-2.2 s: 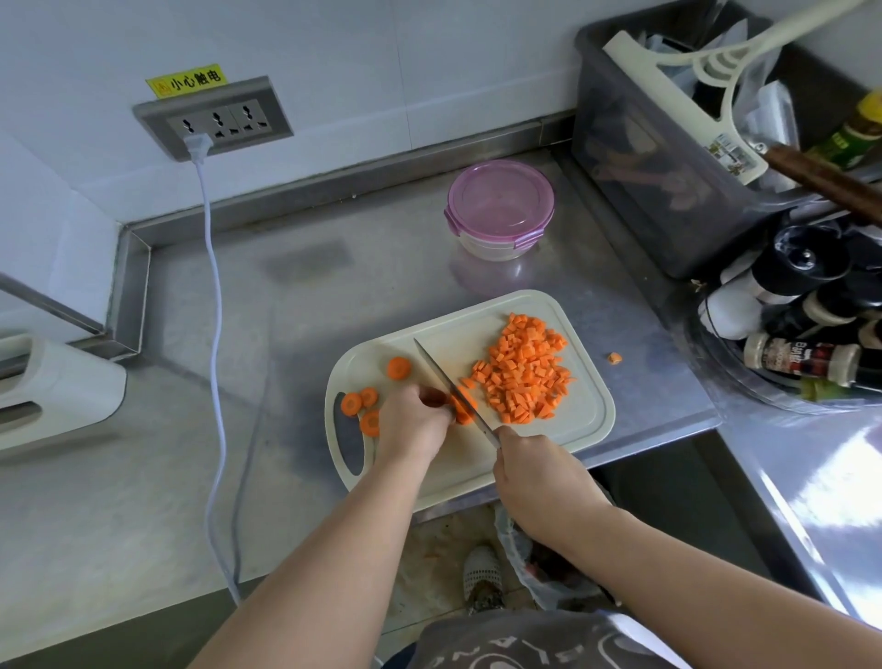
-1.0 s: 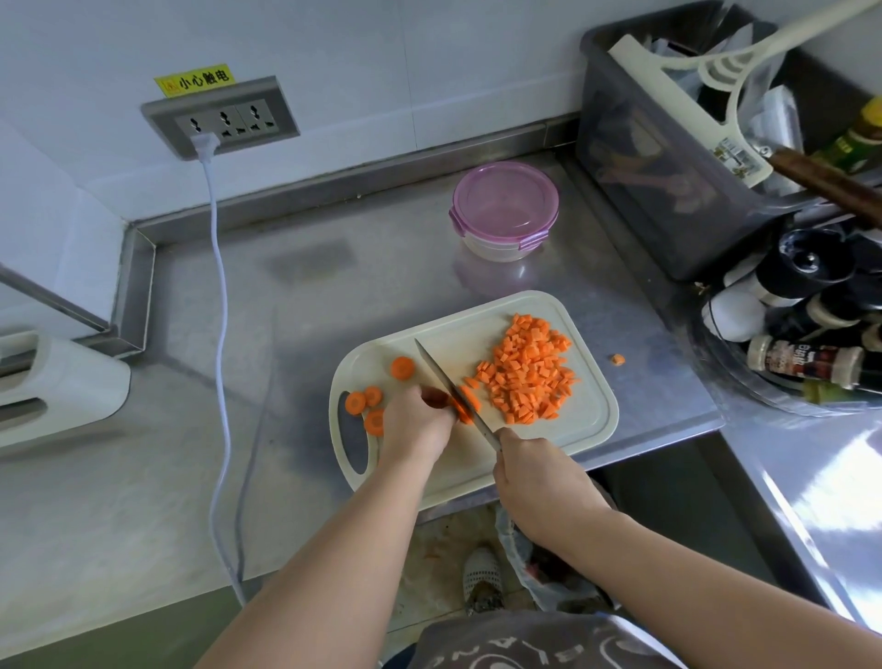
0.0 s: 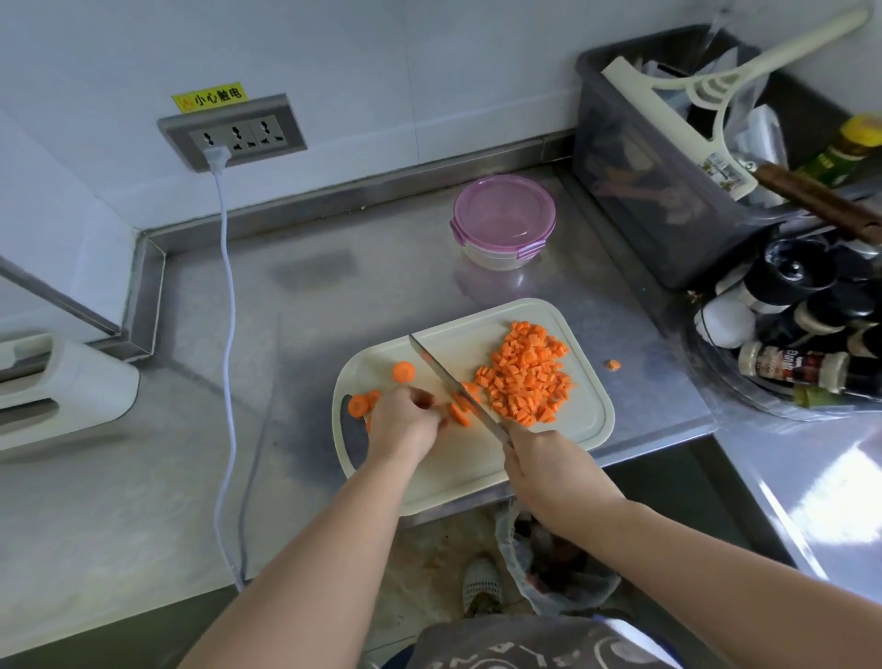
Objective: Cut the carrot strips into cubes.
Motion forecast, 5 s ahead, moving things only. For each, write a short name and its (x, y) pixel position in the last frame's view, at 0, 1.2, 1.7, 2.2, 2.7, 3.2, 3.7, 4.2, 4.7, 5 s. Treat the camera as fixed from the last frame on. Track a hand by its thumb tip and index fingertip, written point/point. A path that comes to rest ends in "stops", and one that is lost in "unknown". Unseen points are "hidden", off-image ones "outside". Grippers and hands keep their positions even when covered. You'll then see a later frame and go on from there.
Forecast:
kitchen knife with black handle: (480, 411) (564, 372) (549, 381) (505, 415) (490, 428) (489, 428) (496, 405) (491, 411) stops
bunch of carrot strips: (462, 407) (466, 409) (467, 412) (464, 430) (458, 429) (460, 428) (464, 403) stops
left hand: (438, 404)/(439, 403) (456, 403)/(485, 381) (465, 412)/(472, 391) (472, 420)/(449, 403) (460, 433)/(448, 409) (462, 428)/(449, 416) (464, 408)/(455, 392) (467, 411)/(462, 399) (460, 405)/(455, 402) (459, 407)/(453, 406)
right hand: (506, 442)/(498, 434) (609, 403)/(588, 375) (586, 405)/(562, 381) (537, 440)/(540, 458) (514, 452)/(504, 455) (512, 451)/(505, 458) (517, 425)/(521, 446) (510, 433)/(513, 442) (515, 448)/(505, 431) (515, 446)/(502, 430)

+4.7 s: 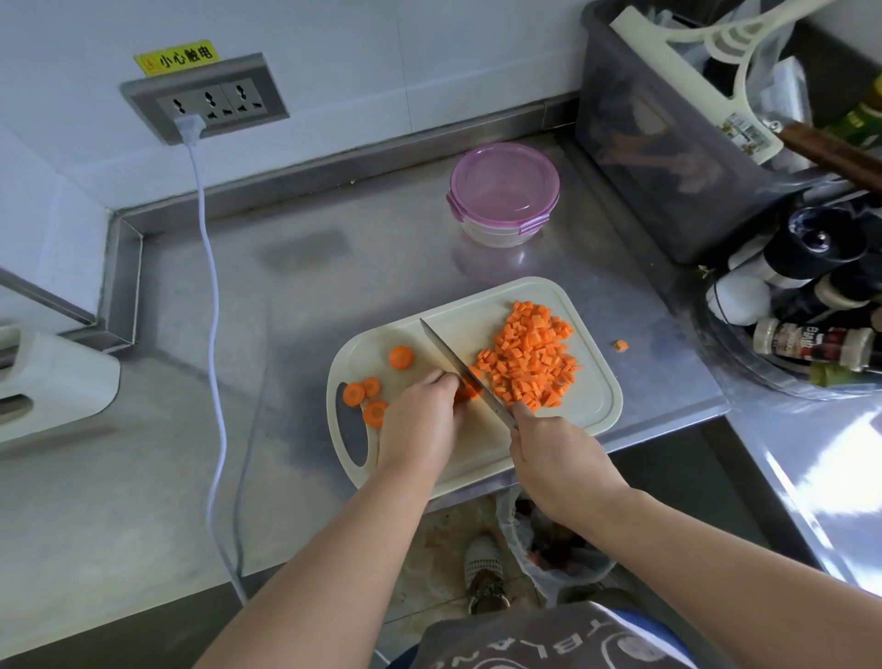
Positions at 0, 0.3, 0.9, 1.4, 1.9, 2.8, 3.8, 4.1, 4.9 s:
kitchen knife with black handle: (489, 397) (488, 399) (494, 399) (496, 398) (491, 401) (476, 407) (540, 373) (561, 377) (550, 328)
left hand: (461, 391)/(456, 387) (460, 394)/(454, 392) (450, 387)/(446, 377) (423, 382)/(432, 363) (436, 382)/(432, 362) (448, 393)/(446, 385) (410, 335)/(410, 324) (481, 349)/(523, 350) (405, 370)/(408, 350)
right hand: (520, 435)/(509, 418) (520, 433)/(506, 416) (515, 421)/(514, 431) (517, 423)/(519, 436) (514, 427)/(510, 430) (513, 451)/(500, 434) (574, 385)/(569, 364) (593, 414)/(589, 380) (556, 349)/(555, 346)

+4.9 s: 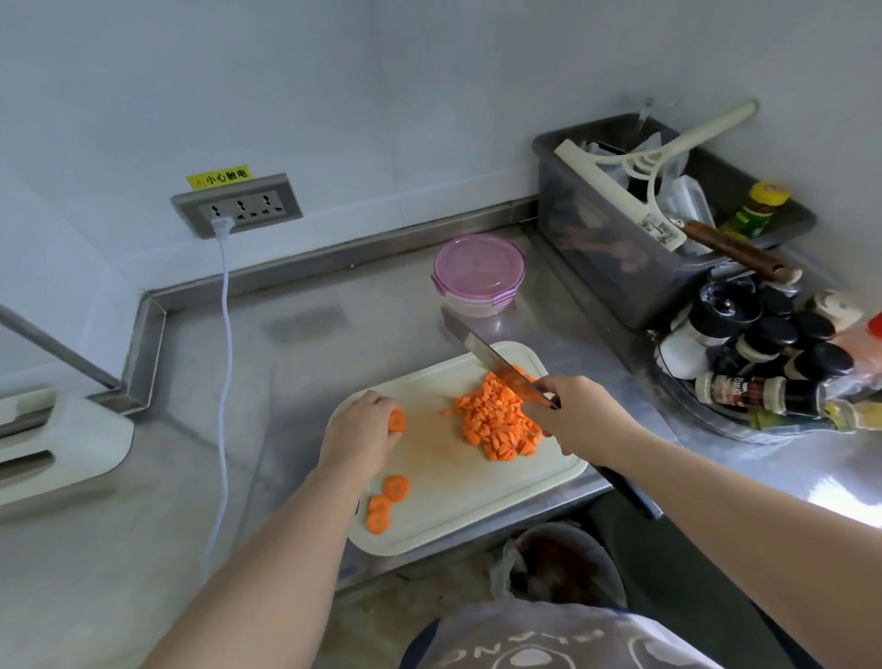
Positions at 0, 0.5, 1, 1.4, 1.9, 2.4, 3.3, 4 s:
kitchen knife with black handle: (517, 381) (514, 385) (488, 398) (491, 403) (502, 408) stops
round carrot slice: (395, 421) (419, 435) (427, 465) stops
round carrot slice: (395, 487) (395, 487) (398, 486) (423, 473) (434, 452) (428, 464) (428, 464) (435, 461)
round carrot slice: hidden hidden hidden hidden hidden (370, 464) (425, 462) (433, 457)
left hand: (395, 424)/(398, 407) (418, 431)/(425, 430) (402, 479)/(401, 454) (421, 464)/(428, 459) (432, 450)/(438, 443) (359, 452)/(366, 430) (427, 445)/(433, 442) (433, 457)/(429, 441)
right hand: (522, 399)/(523, 397) (518, 403)/(521, 407) (491, 415)/(495, 416) (495, 419)/(502, 428) stops

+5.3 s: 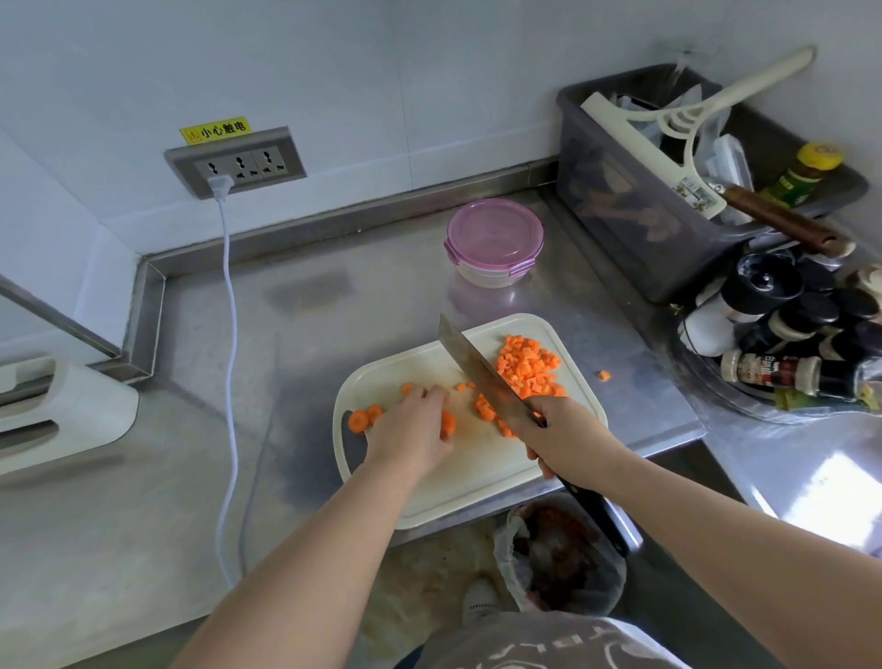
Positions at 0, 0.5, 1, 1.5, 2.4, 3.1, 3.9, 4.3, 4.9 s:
kitchen knife with black handle: (506, 401) (483, 426) (487, 415) (477, 420) (474, 421) (474, 417) (465, 426) stops
left hand: (444, 426)/(445, 391) (449, 411)/(447, 413) (459, 421)/(452, 418) (457, 419)/(454, 417) (454, 420)/(453, 415) (456, 415)/(450, 413) stops
right hand: (510, 413)/(519, 432) (492, 448)/(498, 462) (498, 432)/(503, 448) (497, 443)/(492, 447) (499, 448)/(493, 448) (504, 451)/(493, 442) (493, 463)/(488, 457) (490, 466)/(484, 462) (491, 472)/(481, 459)

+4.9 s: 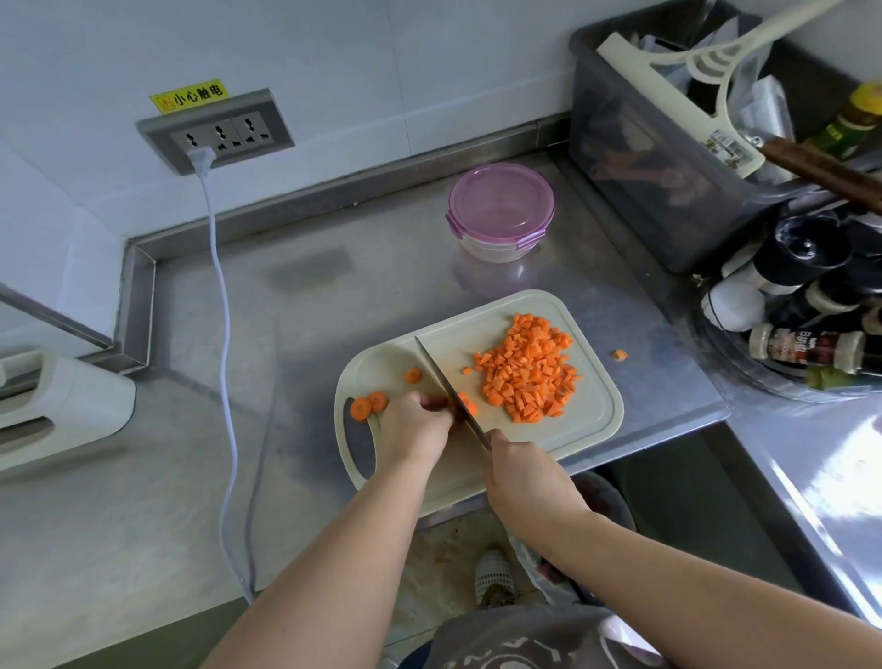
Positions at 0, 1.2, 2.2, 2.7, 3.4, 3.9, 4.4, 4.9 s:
kitchen knife with black handle: (467, 415) (536, 391) (557, 382) (560, 378) (552, 386) (551, 390) (548, 406) (507, 434)
bunch of carrot strips: hidden (453, 436) (472, 437) (472, 436) (477, 448) (477, 446) (473, 441) (465, 449)
left hand: (453, 406)/(450, 398) (459, 440)/(449, 417) (478, 430)/(472, 424) (454, 406)/(463, 387) (485, 439)/(481, 422) (486, 450)/(482, 428) (480, 443)/(472, 427) (477, 449)/(467, 439)
right hand: (501, 461)/(489, 446) (550, 415)/(561, 447) (566, 402)/(579, 435) (572, 400)/(576, 431) (562, 405)/(576, 441) (563, 409)/(577, 446) (561, 428)/(578, 462) (526, 452)/(527, 469)

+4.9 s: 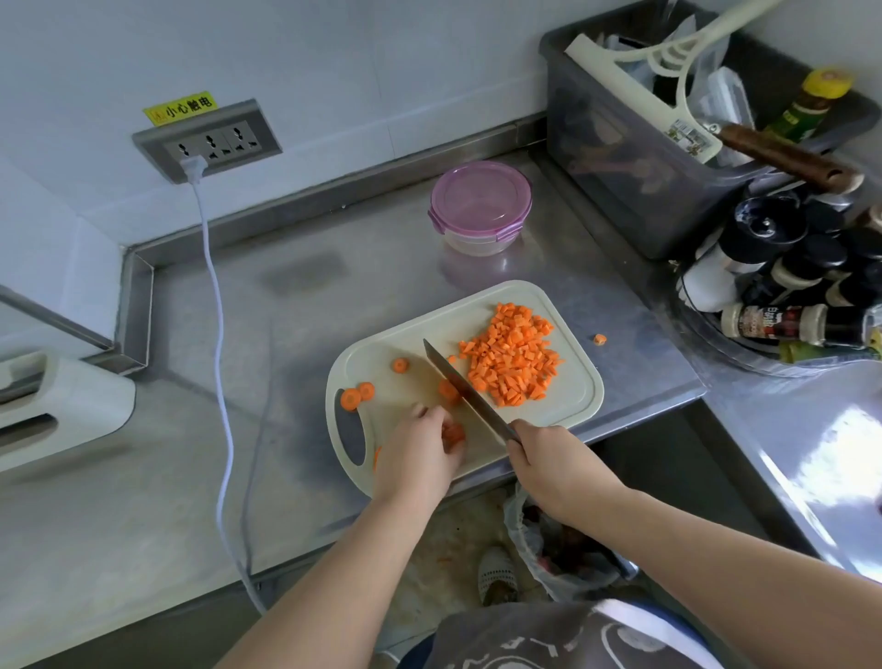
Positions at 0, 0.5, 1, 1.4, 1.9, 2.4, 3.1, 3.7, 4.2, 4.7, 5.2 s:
kitchen knife with black handle: (489, 415) (490, 405) (499, 397) (493, 398) (481, 397) (475, 395) (503, 356) (527, 362) (528, 358) (466, 395) (462, 388)
bunch of carrot strips: (452, 435) (461, 440) (462, 393) (459, 393) (455, 394) (458, 392) (462, 372) hidden hidden hidden hidden
left hand: (463, 432)/(453, 424) (468, 439)/(460, 425) (469, 390)/(456, 375) (462, 391)/(449, 380) (455, 390)/(444, 383) (456, 387)/(444, 380) (468, 368)/(460, 360) (482, 325)/(522, 332) (369, 328)/(381, 312) (427, 393)/(434, 398) (442, 381)/(435, 380)
right hand: (507, 431)/(510, 449) (511, 421)/(515, 439) (517, 417)/(519, 436) (512, 419)/(512, 433) (500, 420)/(501, 428) (499, 428)/(495, 429) (519, 377)/(526, 393) (562, 364)/(542, 353) (546, 371)/(538, 371) (490, 414)/(499, 433) (484, 410)/(488, 429)

